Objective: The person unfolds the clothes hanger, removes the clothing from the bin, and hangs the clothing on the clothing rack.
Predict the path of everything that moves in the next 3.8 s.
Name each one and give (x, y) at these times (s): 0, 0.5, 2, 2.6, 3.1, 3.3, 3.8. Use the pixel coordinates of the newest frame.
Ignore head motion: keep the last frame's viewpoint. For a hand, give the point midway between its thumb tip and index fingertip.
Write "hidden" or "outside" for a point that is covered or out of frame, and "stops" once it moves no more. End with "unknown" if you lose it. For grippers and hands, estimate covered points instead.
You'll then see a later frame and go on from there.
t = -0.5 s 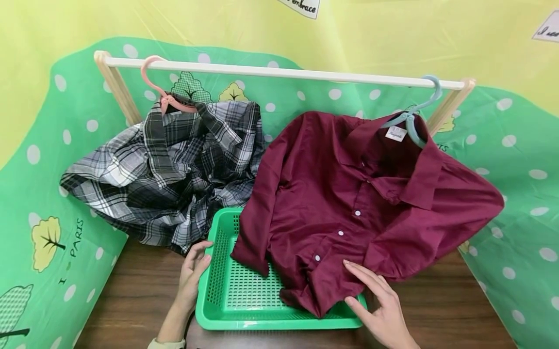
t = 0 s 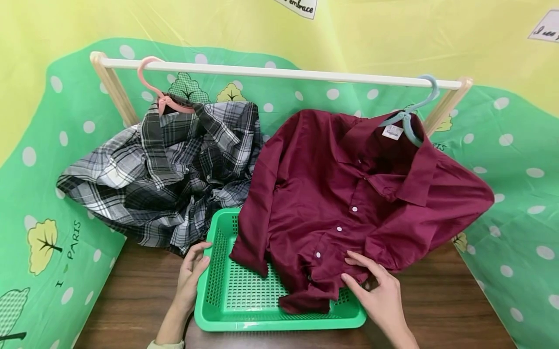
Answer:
right hand: (355, 266) (372, 250) (388, 237) (352, 250) (358, 238) (365, 238) (382, 234)

